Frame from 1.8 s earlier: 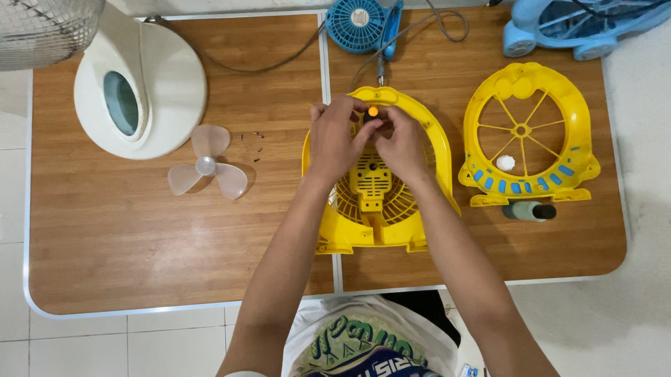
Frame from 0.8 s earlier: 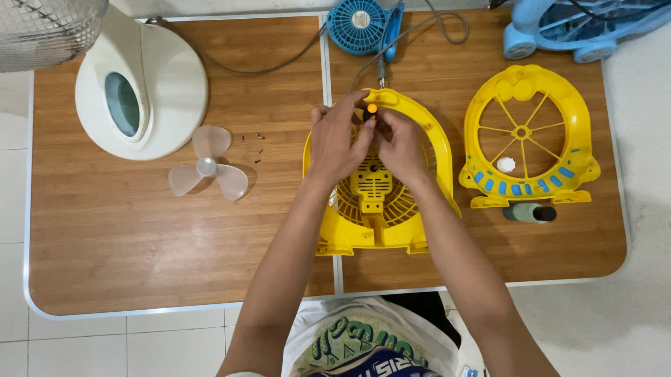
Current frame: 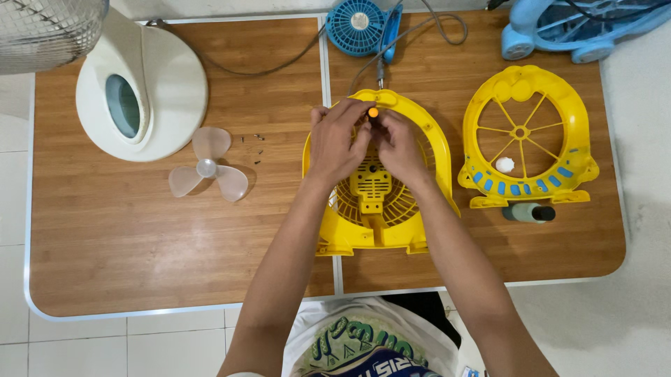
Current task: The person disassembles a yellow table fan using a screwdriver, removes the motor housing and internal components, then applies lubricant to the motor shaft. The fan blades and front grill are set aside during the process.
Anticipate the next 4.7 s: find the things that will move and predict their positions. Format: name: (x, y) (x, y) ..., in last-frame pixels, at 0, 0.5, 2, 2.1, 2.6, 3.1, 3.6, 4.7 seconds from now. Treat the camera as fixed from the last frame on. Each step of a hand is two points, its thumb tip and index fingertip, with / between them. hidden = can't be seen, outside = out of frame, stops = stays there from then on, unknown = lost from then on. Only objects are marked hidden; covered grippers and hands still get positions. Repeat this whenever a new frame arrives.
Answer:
black and orange screwdriver: (372, 115) (371, 117) (369, 113) (368, 112) (305, 98) (201, 129) (207, 139) (355, 151)
small dark screw: hidden hidden hidden hidden (340, 128) hidden hidden (277, 165)
left hand: (368, 127)/(372, 105) (373, 129)/(363, 104) (373, 124)/(364, 107) (372, 123)/(362, 105) (300, 92)/(296, 86) (192, 125)/(193, 123) (202, 135)/(198, 133) (357, 161)/(352, 137)
right hand: (372, 131)/(364, 117) (372, 130)/(369, 116) (366, 136)/(366, 128) (371, 138)/(371, 134) (344, 135)/(341, 125) (249, 156)/(243, 155) (256, 150)/(250, 149) (361, 207)/(365, 146)

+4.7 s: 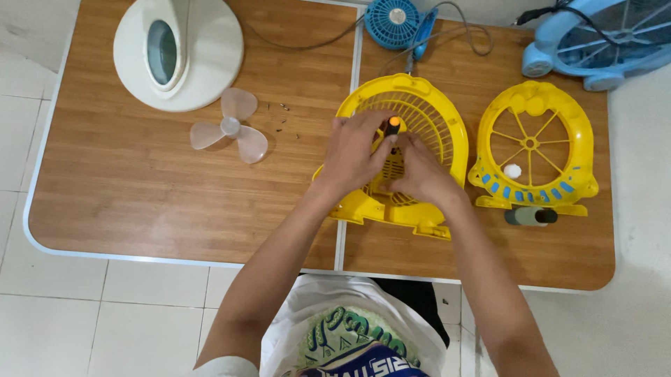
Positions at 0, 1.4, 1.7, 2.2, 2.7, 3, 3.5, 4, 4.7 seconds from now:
yellow rear fan housing with motor cover: (396, 157) (399, 141) stops
left hand: (391, 139)/(392, 115) (383, 143)/(413, 118) (386, 140)/(411, 118) (387, 140)/(411, 118) (388, 139)/(413, 116) (396, 135)/(411, 108) (395, 134)/(405, 119) (400, 134)/(396, 121) (389, 133)/(406, 116)
right hand: (382, 190)/(394, 133) (390, 149)/(391, 125) (397, 144)/(392, 125) (401, 146)/(394, 126) (398, 143)/(393, 125) (393, 141)/(393, 123) (399, 142)/(390, 121) (398, 147)/(389, 130) (393, 144)/(391, 122)

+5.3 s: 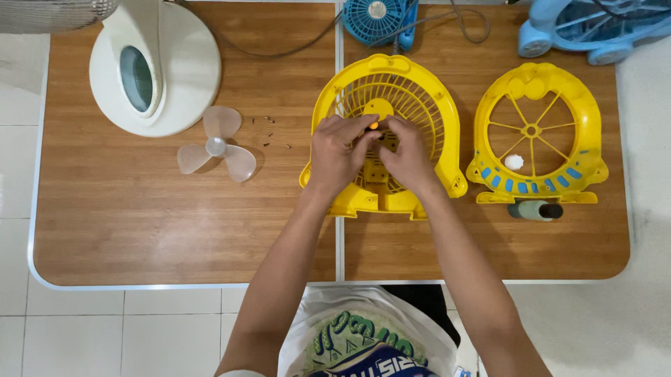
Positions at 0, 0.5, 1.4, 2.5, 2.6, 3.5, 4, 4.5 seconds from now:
left hand: (378, 134)/(375, 117) (373, 133)/(384, 112) (375, 130)/(384, 107) (379, 129)/(385, 113) (377, 130)/(386, 115) (382, 145)/(389, 122) (389, 145)/(371, 125) (375, 138)/(383, 119)

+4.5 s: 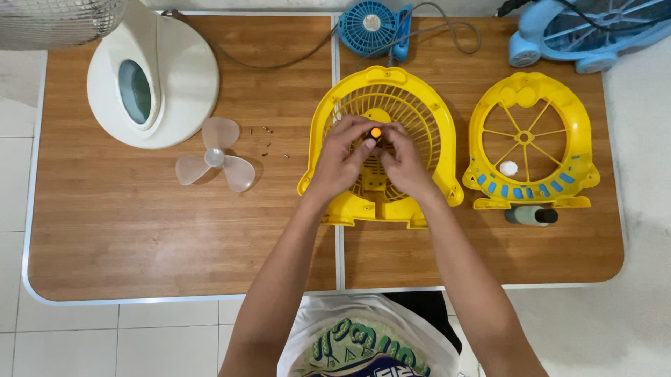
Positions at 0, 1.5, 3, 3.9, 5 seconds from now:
right hand: (377, 152)/(367, 132) (375, 147)/(368, 133) (377, 150)/(370, 135) (375, 154)/(375, 128) (387, 161)/(376, 130)

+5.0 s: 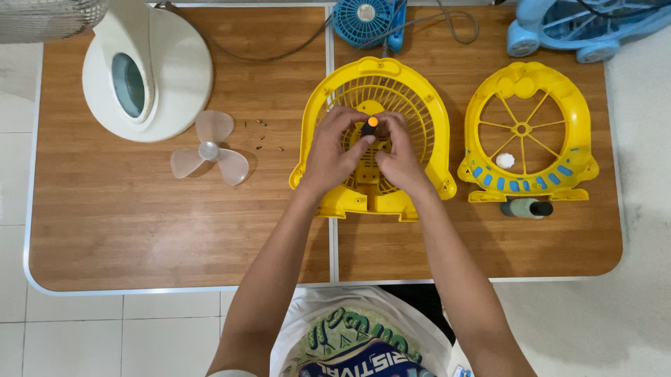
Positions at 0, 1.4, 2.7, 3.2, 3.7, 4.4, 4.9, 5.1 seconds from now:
right hand: (382, 154)/(370, 123) (368, 143)/(365, 128) (376, 143)/(371, 124) (374, 147)/(371, 125) (371, 142)/(367, 129) (370, 147)/(370, 127) (371, 142)/(363, 128) (377, 144)/(370, 126)

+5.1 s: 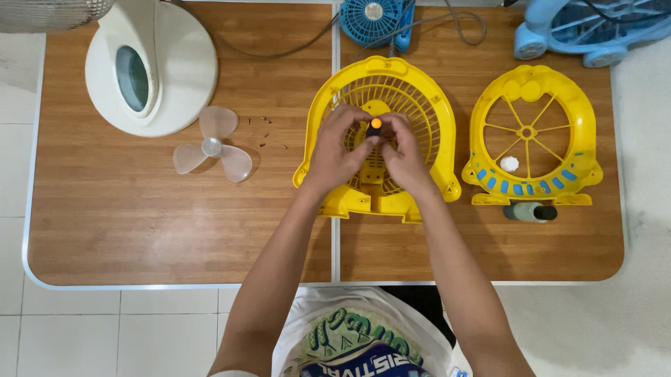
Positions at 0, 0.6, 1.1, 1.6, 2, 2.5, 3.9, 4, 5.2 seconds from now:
black and orange screwdriver: (374, 128) (369, 130) (364, 127) (396, 125) (400, 127) (404, 133) stops
left hand: (373, 140)/(368, 119) (378, 140)/(360, 123) (374, 137)/(355, 123) (395, 138)/(394, 114) (399, 137)/(407, 111) (394, 140)/(414, 118) (403, 140)/(413, 123) (405, 142)/(413, 126) (412, 140)/(411, 123)
right hand: (382, 144)/(375, 125) (393, 146)/(383, 123) (403, 134)/(396, 120) (419, 134)/(415, 125) (408, 142)/(407, 134) (402, 147)/(402, 133) (403, 146)/(402, 131) (404, 147)/(402, 131) (406, 145)/(408, 131)

